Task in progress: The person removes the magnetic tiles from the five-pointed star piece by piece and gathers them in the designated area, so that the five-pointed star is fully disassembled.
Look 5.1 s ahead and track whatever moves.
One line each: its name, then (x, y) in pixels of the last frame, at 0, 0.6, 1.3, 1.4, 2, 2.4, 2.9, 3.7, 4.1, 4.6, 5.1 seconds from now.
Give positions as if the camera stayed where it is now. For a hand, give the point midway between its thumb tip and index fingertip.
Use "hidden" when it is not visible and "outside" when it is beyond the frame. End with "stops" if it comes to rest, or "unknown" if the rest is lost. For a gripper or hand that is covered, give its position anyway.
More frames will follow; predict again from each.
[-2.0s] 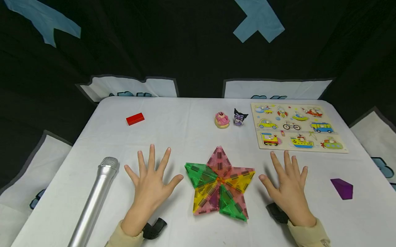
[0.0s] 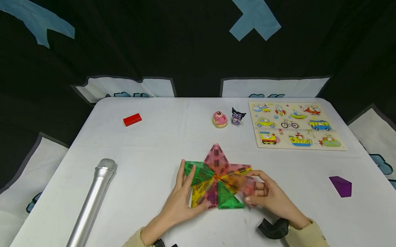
pink triangular magnetic tile: (246, 185) (300, 164) (303, 168) stops
green triangular magnetic tile: (226, 199) (226, 199) (226, 199) (226, 199) (225, 200) (226, 199) (261, 161) (273, 160) stops
right hand: (242, 183) (293, 163) (246, 185) (237, 194) (224, 205) (224, 203) (256, 169) (263, 164) (218, 185) (215, 189) (223, 194)

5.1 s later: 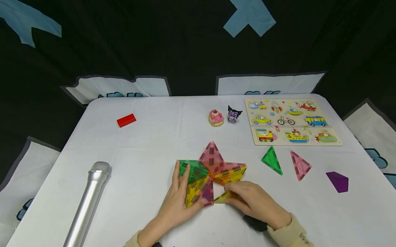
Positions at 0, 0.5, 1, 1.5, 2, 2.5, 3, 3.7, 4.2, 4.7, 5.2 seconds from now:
small yellow triangular magnetic tile: (224, 197) (257, 164) (251, 160) (245, 160) stops
pink triangular magnetic tile: (208, 194) (208, 194) (208, 194) (208, 194) (208, 194) (202, 199) (202, 200) (202, 198) stops
green triangular magnetic tile: (194, 175) (194, 175) (194, 175) (194, 175) (194, 175) (188, 173) (190, 173) (192, 172) (190, 172) (187, 170) (187, 170)
left hand: (192, 181) (192, 181) (192, 181) (192, 181) (194, 190) (194, 188) (194, 187) (186, 178) stops
right hand: (220, 194) (255, 157) (248, 159) (245, 160) (231, 167) (205, 187) (203, 191) (200, 189) stops

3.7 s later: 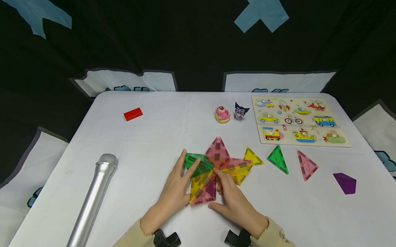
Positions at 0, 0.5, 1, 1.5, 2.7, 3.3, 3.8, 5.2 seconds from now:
pink triangular magnetic tile: (207, 194) (208, 194) (208, 192) (208, 193) (212, 194) (317, 202) (312, 200) (319, 202)
right hand: (205, 185) (206, 186) (206, 182) (207, 183) (213, 182) (317, 196) (296, 182) (197, 189)

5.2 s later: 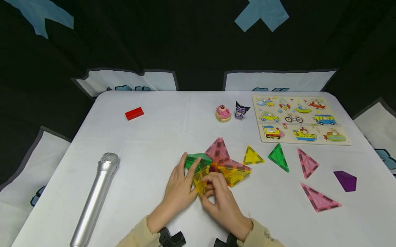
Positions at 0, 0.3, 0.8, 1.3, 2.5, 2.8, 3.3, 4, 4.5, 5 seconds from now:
yellow triangular magnetic tile: (201, 180) (218, 175) (278, 194) (286, 191) stops
purple triangular magnetic tile: (211, 179) (211, 179) (211, 179) (211, 179) (234, 165) (262, 179) (255, 190) (251, 189) (259, 187) (259, 187)
yellow triangular magnetic tile: (235, 176) (235, 176) (235, 176) (235, 176) (235, 176) (235, 176) (235, 176) (235, 176) (230, 172) (226, 174)
right hand: (199, 188) (222, 179) (275, 190) (245, 179) (228, 171) (254, 181) (250, 191) (243, 189) (218, 172) (215, 171)

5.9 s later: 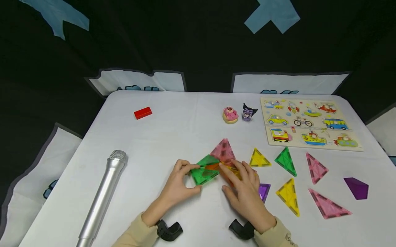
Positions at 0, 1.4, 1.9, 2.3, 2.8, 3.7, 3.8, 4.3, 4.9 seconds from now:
green triangular magnetic tile: (202, 176) (196, 147) stops
green triangular magnetic tile: (208, 161) (208, 162) (208, 160) (206, 161) (201, 163) (182, 145) (176, 141) (166, 145) (166, 147)
left hand: (195, 175) (194, 162) (194, 161) (192, 162) (187, 162) (168, 150) (162, 147) (160, 152) (204, 170)

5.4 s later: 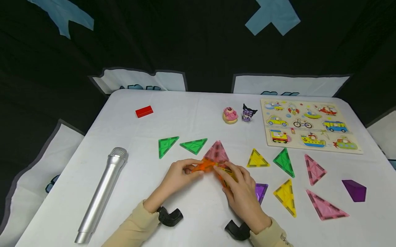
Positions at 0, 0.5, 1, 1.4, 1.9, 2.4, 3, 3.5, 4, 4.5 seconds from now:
orange triangular magnetic tile: (205, 166) (187, 161) (174, 165) (171, 165) (171, 165) (171, 165) (171, 165) (171, 165) (159, 171) (166, 162)
pink triangular magnetic tile: (213, 152) (213, 152) (213, 152) (213, 152) (209, 159) (204, 165) (201, 170) (173, 177) (145, 185) (154, 177)
pink triangular magnetic tile: (222, 153) (222, 153) (221, 154) (222, 155) (218, 162) (211, 165) (211, 168) (205, 165) (199, 165) (199, 168)
yellow triangular magnetic tile: (225, 172) (223, 171) (225, 173) (225, 174) (226, 177) (222, 178) (220, 178) (210, 176) stops
left hand: (199, 167) (180, 164) (170, 167) (202, 160) (207, 162) (203, 167) (201, 172) (167, 177) (140, 191) (144, 186)
right hand: (214, 178) (214, 178) (220, 174) (221, 176) (222, 177) (215, 177) stops

